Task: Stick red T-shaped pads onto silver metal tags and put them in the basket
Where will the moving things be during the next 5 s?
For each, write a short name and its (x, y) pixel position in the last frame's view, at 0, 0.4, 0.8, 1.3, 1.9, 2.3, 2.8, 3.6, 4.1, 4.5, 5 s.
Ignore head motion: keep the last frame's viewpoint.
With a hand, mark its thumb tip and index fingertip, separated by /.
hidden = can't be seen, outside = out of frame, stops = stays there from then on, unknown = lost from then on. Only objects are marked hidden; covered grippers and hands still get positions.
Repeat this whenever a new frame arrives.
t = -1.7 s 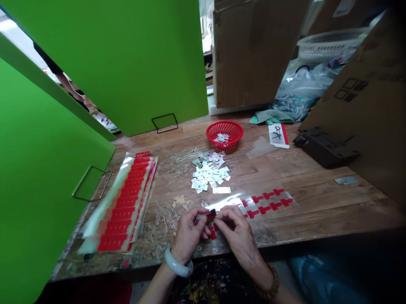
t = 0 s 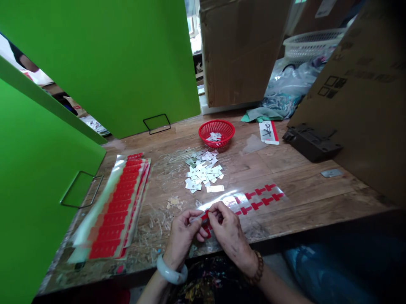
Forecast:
silver metal tag with red pad: (200, 217) (198, 219) (197, 221) (196, 220) (202, 203) hidden hidden hidden hidden hidden hidden
left hand: (205, 217)/(205, 215) (202, 219)/(201, 216) (203, 220)/(202, 217) (202, 219)/(201, 216) (192, 211)/(193, 206) (186, 210)/(186, 203) (191, 211)/(190, 204) (192, 222)/(188, 216) (201, 224)/(211, 231) (209, 224)/(211, 222) (211, 221)/(209, 223)
right hand: (211, 213)/(210, 215) (215, 209)/(214, 206) (209, 211)/(209, 222) (207, 213)/(207, 222) (208, 201)/(212, 198) (219, 123)/(223, 123) (216, 217)/(214, 216) (219, 251)/(208, 244) (222, 245)/(211, 244) (217, 235)/(212, 230) (216, 232)/(216, 237)

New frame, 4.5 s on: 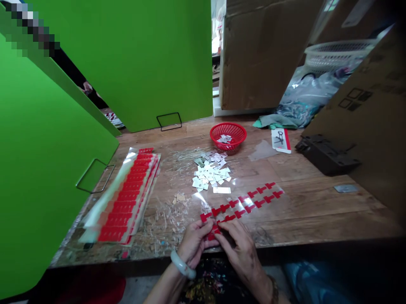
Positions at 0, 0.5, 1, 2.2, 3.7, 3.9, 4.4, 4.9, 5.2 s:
silver metal tag: hidden hidden hidden hidden (211, 215) (211, 218) (213, 225) stops
red T-shaped pad: (213, 235) (213, 233) (215, 231) (236, 207) (219, 203) (219, 204) (221, 223) stops
left hand: (215, 222)/(217, 221) (217, 220)/(215, 222) (216, 219)/(215, 219) (194, 193)/(196, 187) (213, 215)/(212, 213) (213, 216)/(213, 214) (216, 224)/(218, 219) (220, 226)/(222, 219) (221, 224)/(221, 218)
right hand: (222, 235)/(218, 229) (221, 231)/(221, 236) (222, 233)/(219, 228) (241, 206)/(242, 209) (220, 211)/(224, 206) (222, 209)/(226, 205) (227, 223)/(230, 228) stops

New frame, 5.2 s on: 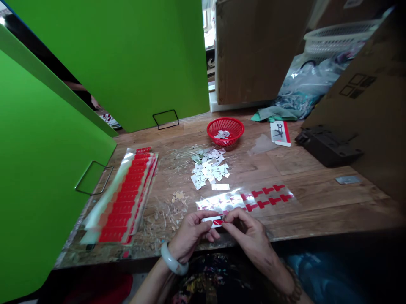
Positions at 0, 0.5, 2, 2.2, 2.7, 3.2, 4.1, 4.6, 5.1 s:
silver metal tag: (213, 221) (212, 221) (208, 215) (207, 214) (204, 215) (204, 216) (201, 215) (198, 220) (190, 223)
red T-shaped pad: (218, 222) (218, 222) (213, 216) (212, 215) (211, 214) (211, 215) (207, 213) (206, 220) (197, 222)
left hand: (218, 222)/(219, 215) (218, 222)/(219, 214) (214, 215)/(212, 209) (213, 215)/(212, 208) (210, 217)/(209, 210) (210, 218)/(209, 210) (207, 218)/(205, 210) (205, 221)/(203, 214) (195, 221)/(197, 215)
right hand: (225, 222)/(229, 226) (225, 222)/(228, 226) (219, 218)/(219, 222) (217, 217)/(218, 222) (217, 214)/(217, 217) (217, 213)/(216, 217) (216, 211)/(218, 208) (208, 211)/(208, 218) (197, 219)/(202, 219)

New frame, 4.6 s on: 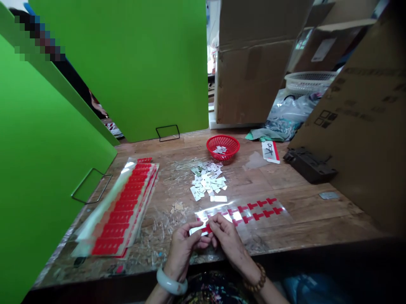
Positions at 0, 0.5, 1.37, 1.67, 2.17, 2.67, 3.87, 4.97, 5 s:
silver metal tag: (199, 230) (191, 232) (215, 149) hidden hidden hidden hidden hidden hidden
red T-shaped pad: (206, 229) (198, 231) (218, 150) hidden hidden hidden hidden hidden hidden
clear sheet of red T-shaped pads: (241, 218) (241, 218) (241, 218) (239, 218) (241, 235) (242, 235) (207, 215) (220, 226) (219, 226)
left hand: (205, 230)/(204, 224) (197, 230)/(197, 225) unknown
right hand: (208, 220)/(208, 228) (198, 228)/(202, 229) (220, 153)/(222, 153) (233, 202)/(231, 197) (231, 265)/(223, 239) (203, 238)/(199, 222) (197, 174)/(195, 170) (216, 214)/(209, 203) (213, 214)/(208, 203)

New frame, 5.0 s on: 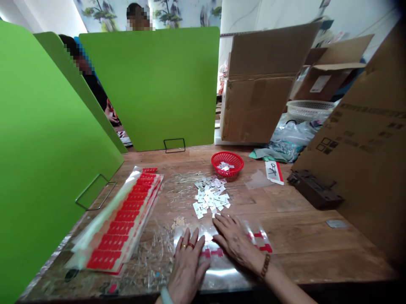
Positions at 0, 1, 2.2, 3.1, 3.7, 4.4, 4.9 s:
clear sheet of red T-shaped pads: (222, 247) (219, 247) (210, 239) (202, 235) (207, 234) stops
silver metal tag: hidden hidden hidden (226, 201) (224, 199) (197, 221) (202, 237)
left hand: (203, 257)/(206, 237) (200, 257)/(203, 233) (180, 248)/(183, 231) (192, 253)/(196, 238) (191, 254)/(196, 239) (201, 221)/(206, 219) (206, 230)/(207, 236)
right hand: (217, 234)/(211, 221) (202, 222)/(196, 214) (226, 251)/(221, 234) (231, 217)/(227, 212) (226, 194)/(227, 196) (205, 229)/(202, 233) (232, 174)/(231, 172)

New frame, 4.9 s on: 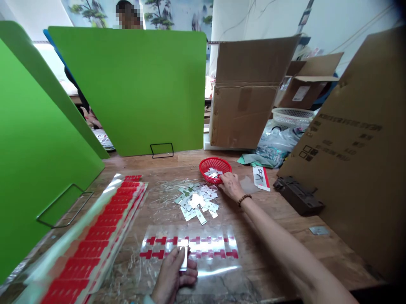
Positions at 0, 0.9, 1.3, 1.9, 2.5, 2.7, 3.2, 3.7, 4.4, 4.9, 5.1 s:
clear sheet of red T-shaped pads: (190, 252) (190, 252) (190, 252) (183, 264) (181, 267) stops
red plastic basket: (215, 170) (242, 190) stops
silver metal tag: (184, 256) (191, 255) (188, 252) (180, 248) (215, 233) (215, 232) (213, 229) (214, 230) (214, 229) (211, 246) (207, 258)
red T-shaped pad: hidden hidden hidden (226, 249) (224, 243) (223, 241) (224, 243) (224, 244) (222, 254) (228, 261) (224, 262)
left hand: (188, 248)/(190, 253) (196, 258)/(197, 254) (191, 253)/(192, 251) (183, 246)/(183, 247) (218, 229)/(216, 234) (220, 226)/(216, 231) (218, 226)/(214, 231) (218, 226)/(215, 230) (217, 225)/(215, 231) (214, 248)/(214, 243) (214, 265)/(213, 253)
right hand: (220, 182)/(218, 180) (233, 230)/(229, 224) (215, 265)/(209, 257) (235, 251)/(230, 246) (231, 243)/(224, 245) (230, 242)/(224, 246) (230, 242)/(223, 236) (229, 245)/(224, 247) (231, 257)/(226, 259) (229, 260)/(236, 262) (226, 262)/(232, 264)

